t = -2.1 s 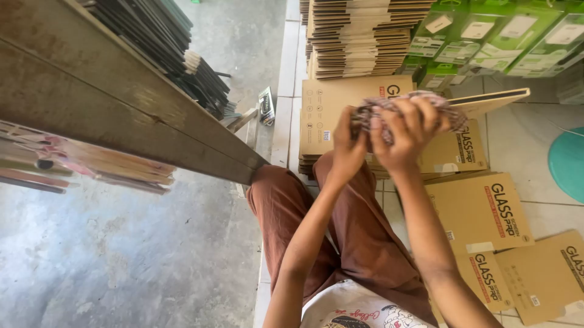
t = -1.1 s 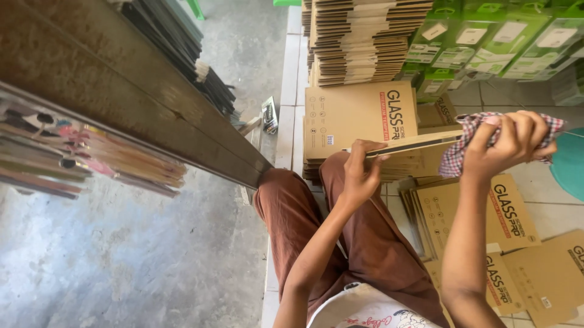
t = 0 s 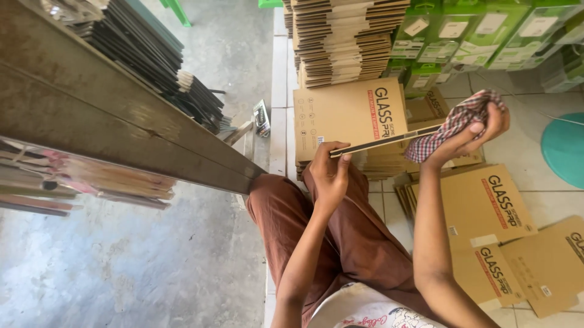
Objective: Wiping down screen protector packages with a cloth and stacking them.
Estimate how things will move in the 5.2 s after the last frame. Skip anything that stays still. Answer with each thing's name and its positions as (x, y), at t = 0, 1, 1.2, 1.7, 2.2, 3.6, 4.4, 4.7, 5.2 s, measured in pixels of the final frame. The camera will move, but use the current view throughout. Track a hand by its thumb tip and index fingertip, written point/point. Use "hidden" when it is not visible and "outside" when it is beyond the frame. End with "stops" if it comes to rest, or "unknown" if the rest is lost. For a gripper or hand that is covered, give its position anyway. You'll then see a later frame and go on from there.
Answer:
brown cardboard screen protector package: (403, 139) (334, 177) (333, 185) (300, 166) (316, 163) (313, 155) (322, 156) (331, 164) (324, 164)
red checkered cloth: (456, 124) (383, 204) (370, 206) (353, 150) (334, 150) hidden (379, 155) (336, 216) (318, 171)
left hand: (346, 149)/(342, 145) (298, 185)/(282, 170) (331, 194)/(307, 168) (273, 176)/(262, 163) (281, 180)/(266, 168) (285, 171)/(273, 160) (284, 173)/(273, 161) (297, 196)/(283, 183) (294, 190)/(276, 182)
right hand: (482, 123)/(493, 103) (373, 180)/(367, 174) (359, 184)/(353, 173) (344, 138)/(347, 130) (332, 155)/(323, 138) unknown

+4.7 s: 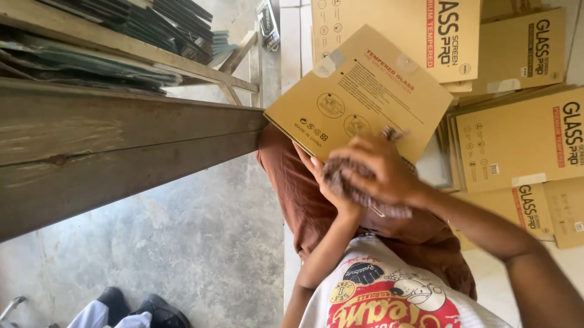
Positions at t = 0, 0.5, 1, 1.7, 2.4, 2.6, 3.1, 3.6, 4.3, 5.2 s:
brown cardboard screen protector package: (360, 111) (351, 113) (354, 117) (350, 120) (360, 115) (360, 113) (362, 116) (367, 112) (367, 117) (378, 118)
red checkered cloth: (360, 180) (340, 116) (415, 102) (397, 129) (411, 90) (362, 160) (422, 84) (381, 140) (401, 160) (422, 75)
left hand: (311, 157)/(294, 135) (308, 153)/(284, 136) (344, 147)/(343, 132) (321, 153)/(311, 136) (331, 161)/(323, 146) (340, 168)/(331, 154) (331, 157)/(318, 144) (348, 161)/(323, 141) (349, 165)/(318, 154) (373, 171)/(345, 147)
right hand: (347, 157)/(339, 138) (324, 117)/(328, 96) (402, 90)/(408, 83) (387, 118)/(394, 102) (407, 77)/(411, 61) (355, 149)/(346, 128) (413, 70)/(413, 58) (370, 137)/(365, 108) (399, 149)/(407, 125) (411, 50)/(417, 33)

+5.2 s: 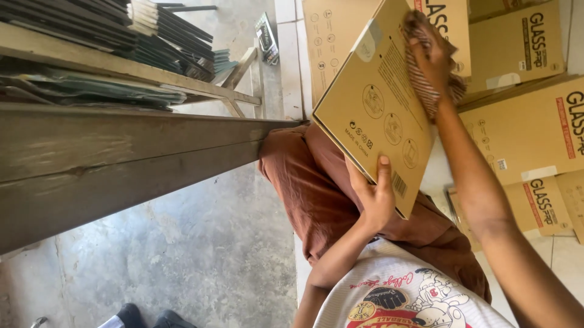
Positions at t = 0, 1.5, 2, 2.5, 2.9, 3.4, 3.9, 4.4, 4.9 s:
brown cardboard screen protector package: (383, 105) (384, 114) (349, 118) (342, 123) (333, 125) (341, 122) (349, 131) (353, 131) (354, 128)
red checkered cloth: (425, 66) (465, 144) (408, 151) (380, 117) (348, 102) (320, 87) (362, 136) (391, 104) (379, 83)
left hand: (382, 156)/(353, 136) (386, 163)/(405, 153) (369, 163)/(351, 130) (318, 154)/(298, 127) (292, 150)/(282, 128) (327, 147)/(294, 126) (338, 150)/(304, 131) (355, 158)/(311, 135) (365, 153)/(320, 126)
right hand: (412, 42)/(417, 26) (437, 130)/(428, 118) (384, 152)/(378, 131) (380, 113)/(381, 89) (350, 106)/(338, 79) (318, 81)/(306, 57) (359, 141)/(352, 106) (385, 102)/(388, 81) (377, 79)/(383, 58)

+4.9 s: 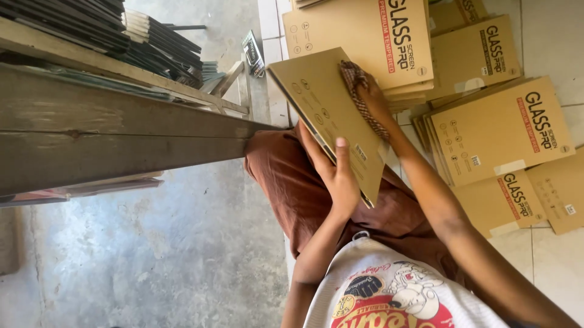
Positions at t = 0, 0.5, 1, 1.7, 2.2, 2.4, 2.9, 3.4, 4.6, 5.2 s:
brown cardboard screen protector package: (333, 120) (378, 124) (327, 110) (330, 97) (368, 109) (347, 104) (383, 95) (401, 101) (400, 101) (415, 96)
red checkered cloth: (360, 96) (386, 61) (338, 141) (358, 122) (380, 53) (372, 116) (420, 131) (428, 72) (413, 90) (449, 90)
left hand: (343, 142)/(304, 121) (399, 144)/(359, 107) (315, 132)/(294, 108) (340, 115)/(305, 85) (398, 138)/(356, 87) (375, 123)/(330, 83) (392, 110)/(378, 77) (417, 113)/(396, 84) (417, 119)/(408, 89) (441, 126)/(443, 95)
right hand: (358, 91)/(363, 74) (350, 122)/(350, 84) (338, 145)/(335, 106) (355, 114)/(355, 100) (370, 72)/(369, 52) (366, 104)/(359, 88) (410, 119)/(407, 91) (419, 74)/(417, 53) (403, 78)/(411, 47) (443, 79)/(453, 52)

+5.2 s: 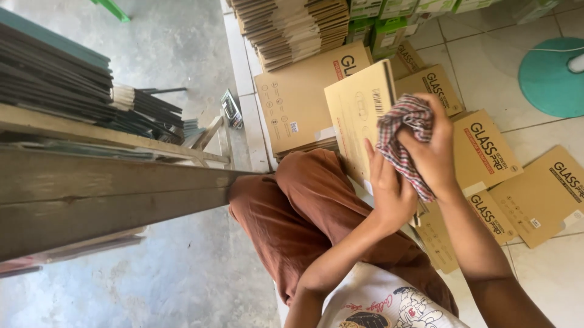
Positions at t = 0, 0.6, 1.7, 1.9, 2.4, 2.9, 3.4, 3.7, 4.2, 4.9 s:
brown cardboard screen protector package: (376, 141) (376, 136) (375, 128) (358, 125) (355, 142) (371, 153) (365, 149) (351, 174) (356, 156) (354, 145)
red checkered cloth: (404, 135) (403, 123) (391, 87) (376, 124) (371, 116) (380, 110) (364, 88) (355, 179) (358, 137) (372, 150)
left hand: (403, 166)/(399, 140) (404, 159)/(396, 131) (391, 142)/(382, 117) (372, 143)/(358, 112) (371, 156)/(358, 132) (385, 167)/(371, 144) (382, 166)/(366, 141) (369, 183)/(349, 159) (370, 164)/(347, 143) (294, 97)/(285, 85)
right hand: (398, 125)/(401, 104) (401, 104)/(407, 85) (387, 74)/(390, 59) (367, 116)/(370, 94) (363, 108)/(370, 82) (370, 104)/(375, 85) (358, 77)/(360, 68) (352, 161)/(350, 133) (354, 130)/(350, 102) (367, 154)/(355, 129)

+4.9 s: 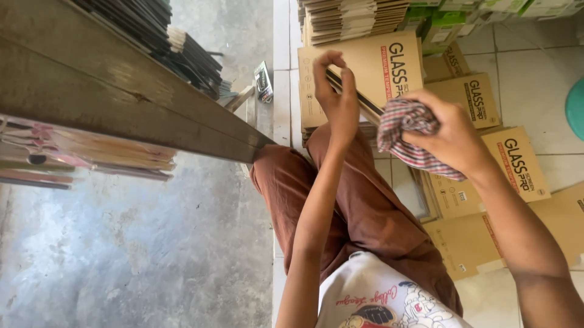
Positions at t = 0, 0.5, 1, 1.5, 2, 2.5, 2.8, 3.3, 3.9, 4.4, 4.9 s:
brown cardboard screen protector package: (391, 123) (377, 130) (395, 130) (417, 133) (416, 127) (415, 120) (415, 118) (421, 110) (440, 114) (414, 117) (425, 119)
red checkered cloth: (408, 130) (402, 151) (456, 171) (455, 156) (438, 142) (442, 135) (467, 139) (451, 118) (466, 117) (492, 144) (421, 121)
left hand: (342, 67)/(337, 53) (314, 86)/(310, 77) (328, 81)/(328, 76) (362, 77)/(359, 68) (370, 72)/(363, 73) (356, 69)/(349, 71) (349, 65)/(344, 67) (364, 60)/(355, 61) (390, 78)/(371, 79) (340, 81)/(333, 81) (363, 92)/(361, 87)
right hand: (402, 134)/(395, 107) (397, 154)/(396, 117) (448, 163)/(459, 132) (443, 153)/(453, 123) (446, 138)/(452, 114) (459, 126)/(463, 106) (474, 124)/(475, 110) (450, 107)/(453, 94) (459, 105)/(461, 93) (488, 132)/(490, 108) (413, 117)/(416, 89)

